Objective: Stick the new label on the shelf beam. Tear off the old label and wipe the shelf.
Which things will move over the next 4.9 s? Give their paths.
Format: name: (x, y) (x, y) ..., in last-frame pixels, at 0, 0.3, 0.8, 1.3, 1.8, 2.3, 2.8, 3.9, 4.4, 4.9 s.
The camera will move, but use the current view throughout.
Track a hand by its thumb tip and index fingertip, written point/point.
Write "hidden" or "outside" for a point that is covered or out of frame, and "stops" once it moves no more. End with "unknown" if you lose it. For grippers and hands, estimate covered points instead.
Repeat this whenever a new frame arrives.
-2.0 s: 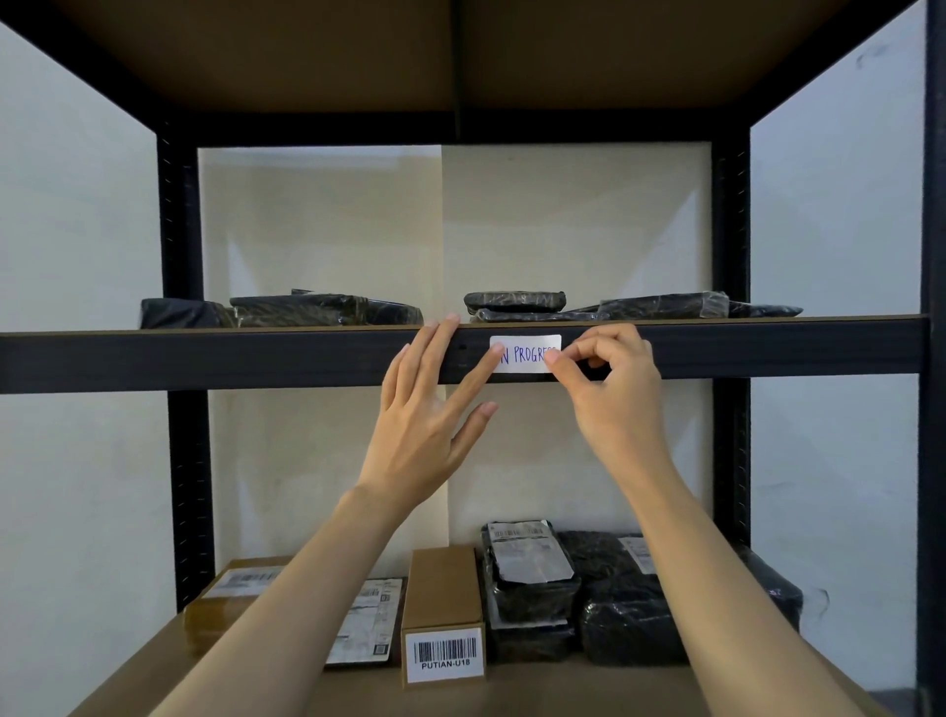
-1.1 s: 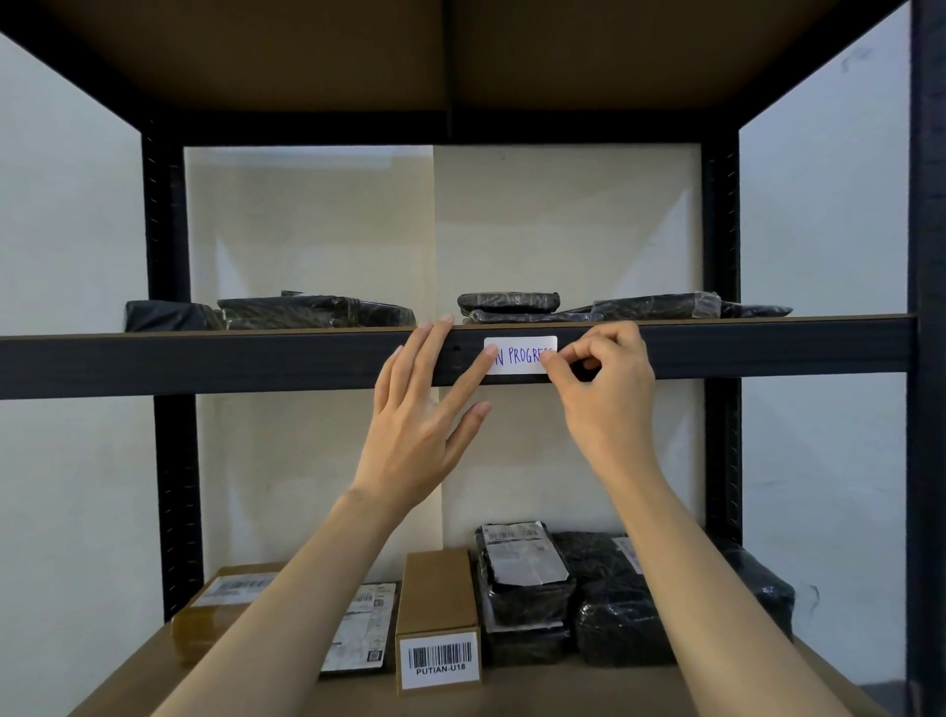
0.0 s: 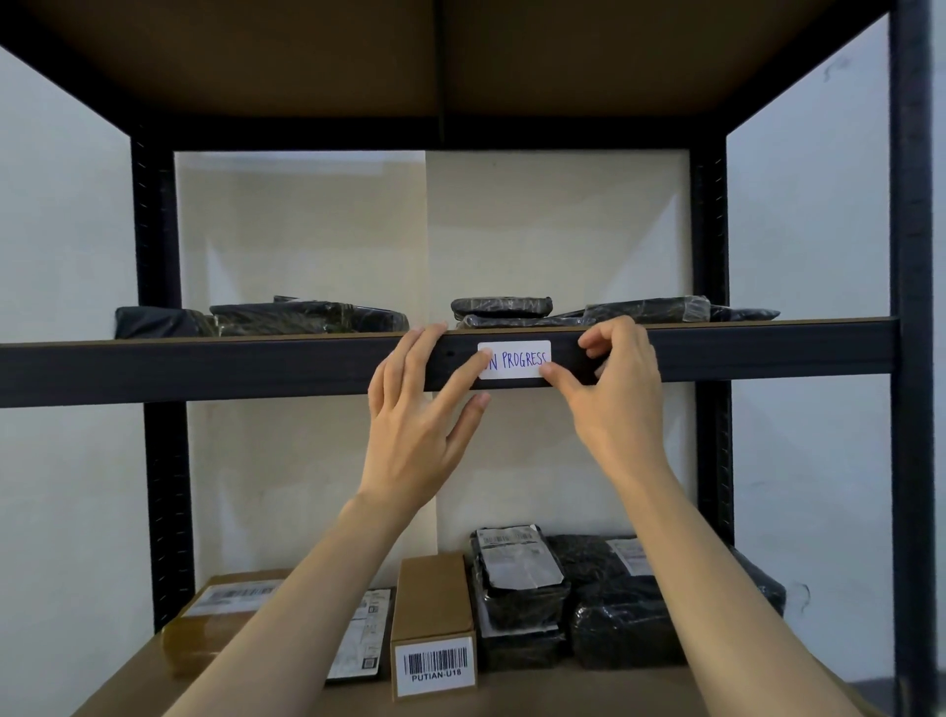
left hand: (479, 385)/(479, 343) (504, 361)/(452, 313) (463, 349)/(461, 318) (484, 375)/(450, 320) (482, 376)/(445, 318) (493, 474)/(460, 400) outside outside outside outside
right hand: (540, 365)/(582, 345) (538, 365)/(582, 334) (499, 355)/(557, 324) (538, 329)/(543, 324) (527, 354)/(549, 320) (564, 464)/(572, 406) outside outside outside outside

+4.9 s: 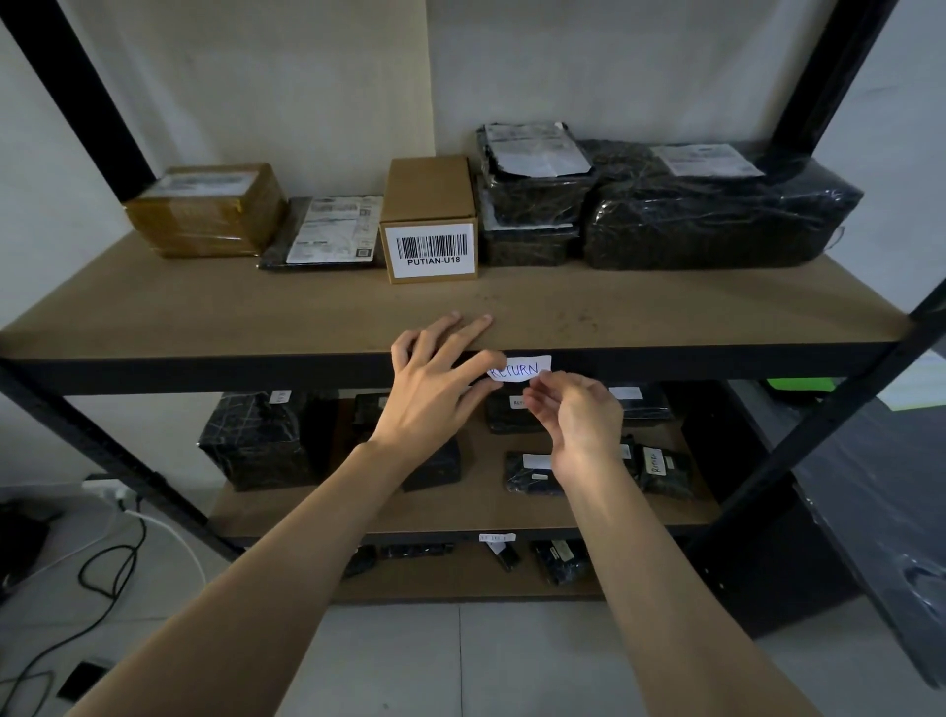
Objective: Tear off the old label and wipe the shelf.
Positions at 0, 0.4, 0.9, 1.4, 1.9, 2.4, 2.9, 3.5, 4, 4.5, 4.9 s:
white RETURN label: (519, 368) (522, 363) (518, 361) (515, 365) (517, 364) (526, 355) (528, 353) (521, 346) (523, 338) (519, 332) (554, 316)
left hand: (494, 376)/(491, 369) (499, 359)/(488, 360) (502, 349)/(486, 350) (522, 386)/(497, 356) (529, 367)/(495, 349) (531, 369)/(497, 343) (517, 371)/(498, 339) (527, 390)/(503, 339) (513, 346)/(504, 330) (517, 339)/(505, 327) (552, 325)/(552, 329)
right hand: (543, 375)/(547, 371) (536, 376)/(541, 366) (546, 370)/(551, 364) (540, 365)/(552, 358) (540, 358)/(547, 356) (550, 344)/(552, 342) (554, 340)/(555, 338) (547, 327)/(551, 323) (545, 319)/(549, 314) (545, 324)/(547, 320) (579, 323)/(571, 326)

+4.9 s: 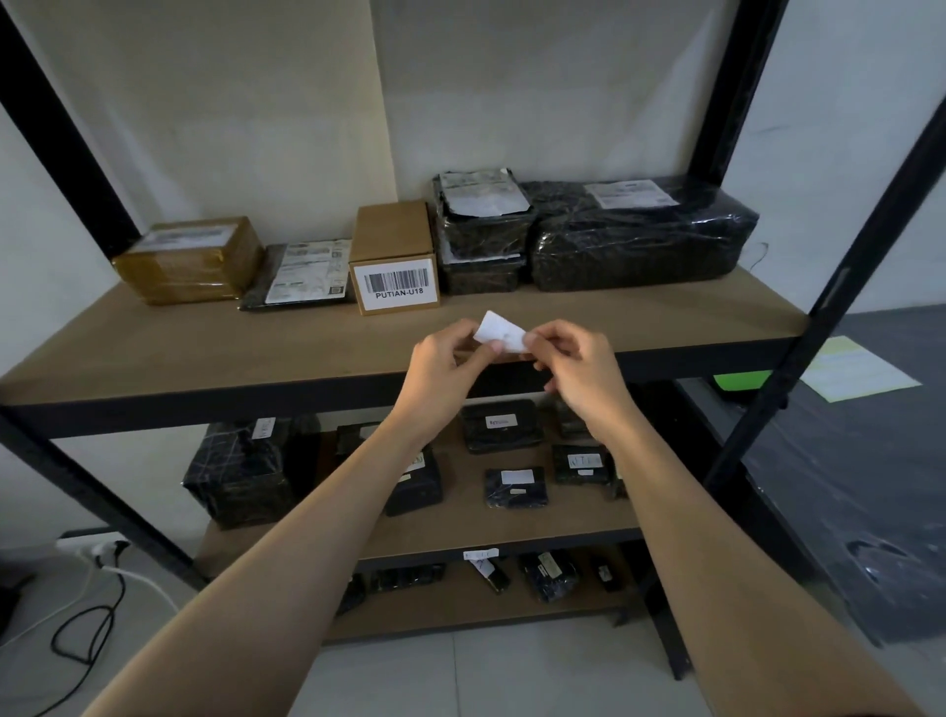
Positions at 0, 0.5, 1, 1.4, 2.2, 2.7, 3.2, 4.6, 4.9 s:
white RETURN label: (503, 333) (760, 383) outside outside (812, 337) (788, 345) stops
green cleaning cloth: (743, 381) (743, 381) (743, 381) (743, 381) (743, 381) (741, 370) (770, 359) (593, 511) (536, 484)
left hand: (502, 340)/(503, 344) (688, 365)/(695, 376) outside outside/(944, 386) (782, 353)/(768, 341) (743, 345)/(720, 332) (766, 331)/(731, 333) (544, 408)/(541, 406) (522, 422)/(535, 427)
right hand: (526, 337)/(519, 340) (784, 387)/(774, 387) outside outside (822, 341)/(823, 343) (797, 344)/(793, 340) (808, 323)/(803, 334) (593, 454)/(582, 424) (548, 436)/(529, 427)

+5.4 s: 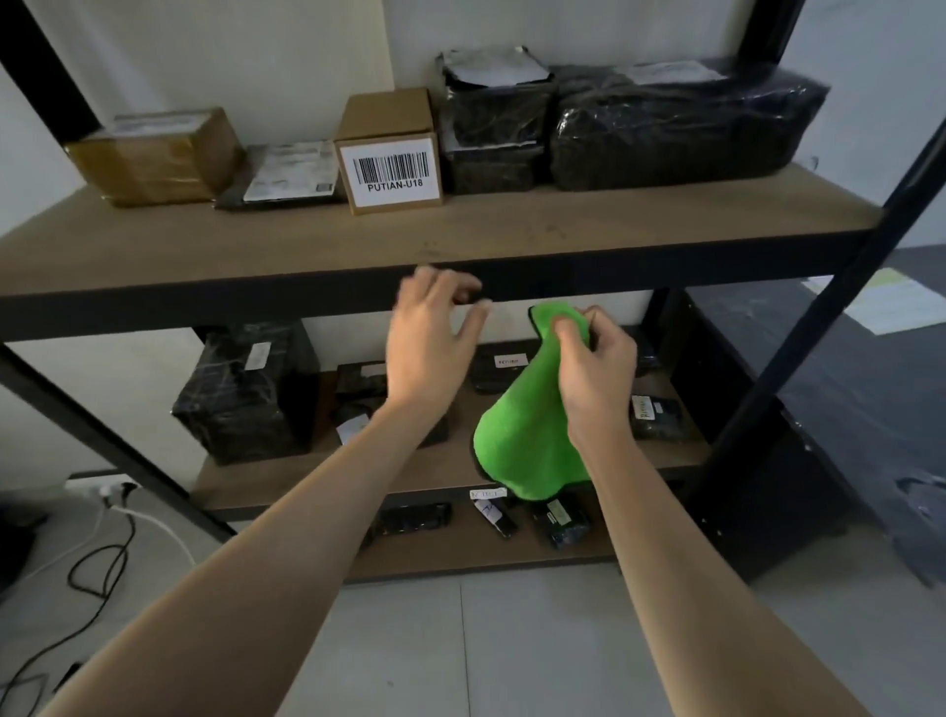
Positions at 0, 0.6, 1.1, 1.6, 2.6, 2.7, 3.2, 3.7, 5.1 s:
green cleaning cloth: (535, 411) (540, 377) (529, 372) (549, 366) (542, 367) (533, 364) (518, 376) (524, 374) (473, 390)
left hand: (489, 300)/(478, 288) (491, 301)/(443, 244) (490, 291)/(440, 243) (489, 292)/(440, 241) (491, 293)/(442, 244) (489, 293)/(441, 243) (477, 296)/(445, 241) (477, 295)/(432, 239) (450, 302)/(423, 245)
right hand: (552, 319)/(550, 333) (550, 297)/(567, 284) (545, 298)/(547, 282) (566, 290)/(570, 272) (570, 282)/(569, 265) (562, 282)/(563, 264) (558, 298)/(564, 282) (552, 292)/(560, 275) (489, 306)/(481, 284)

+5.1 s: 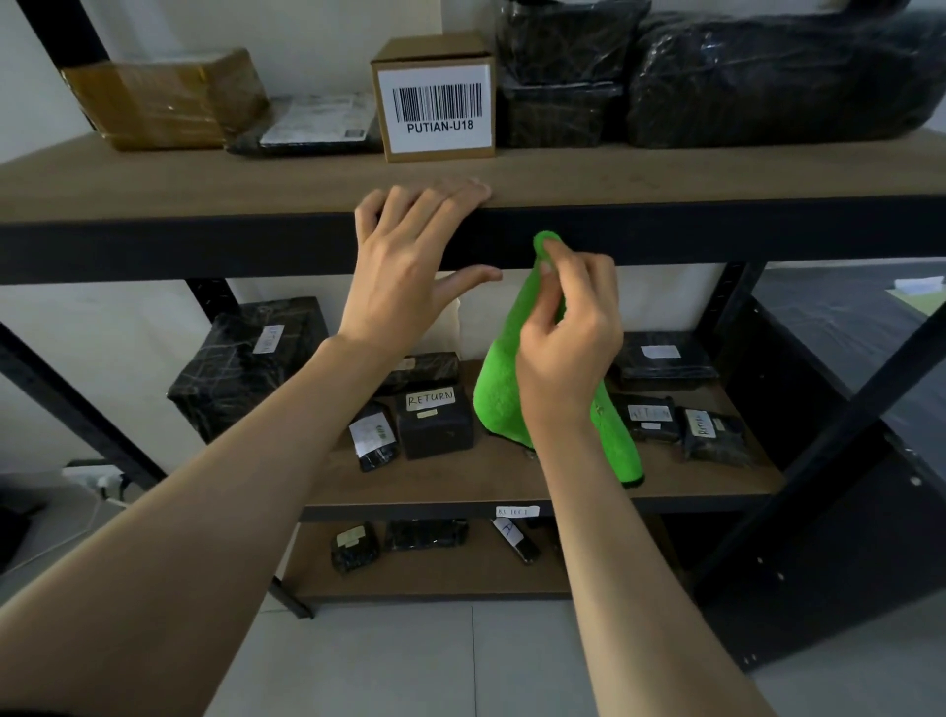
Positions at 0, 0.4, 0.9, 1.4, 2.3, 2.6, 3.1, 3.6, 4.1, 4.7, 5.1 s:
green cleaning cloth: (532, 373) (560, 380) (525, 400) (512, 358) (515, 367) (517, 364) (498, 359) (498, 367) (538, 366) (510, 367) (519, 361)
right hand: (556, 267)/(547, 240) (595, 280)/(585, 250) (558, 317)/(544, 298) (528, 260)/(527, 252) (520, 263)/(525, 261) (552, 266)/(559, 265) (527, 264)/(527, 258) (532, 263)/(533, 257) (585, 264)/(585, 264) (516, 266)/(512, 253) (535, 271)/(543, 261)

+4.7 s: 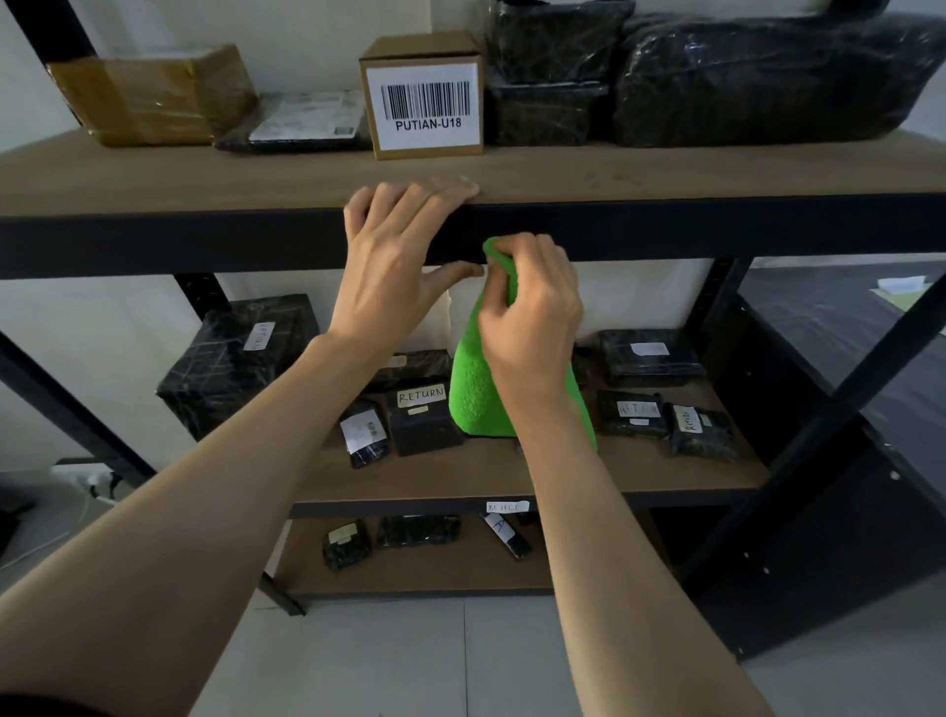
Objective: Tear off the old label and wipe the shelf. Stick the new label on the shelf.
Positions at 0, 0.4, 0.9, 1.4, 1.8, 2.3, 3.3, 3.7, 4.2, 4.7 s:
green cleaning cloth: (495, 362) (505, 356) (566, 374) (587, 352) (570, 333) (686, 381) outside outside (855, 319) (844, 318)
left hand: (484, 261)/(462, 187) (484, 259)/(463, 187) (546, 259)/(511, 181) (556, 249)/(529, 185) (552, 250)/(527, 187) (608, 223)/(574, 185) outside outside (853, 277)/(827, 274) (921, 310)/(873, 289)
right hand: (502, 263)/(497, 250) (520, 267)/(528, 257) (624, 246)/(630, 247) (669, 231)/(672, 236) (632, 211)/(640, 218) (734, 229)/(734, 231) outside outside (924, 281)/(901, 281) outside/(941, 295)

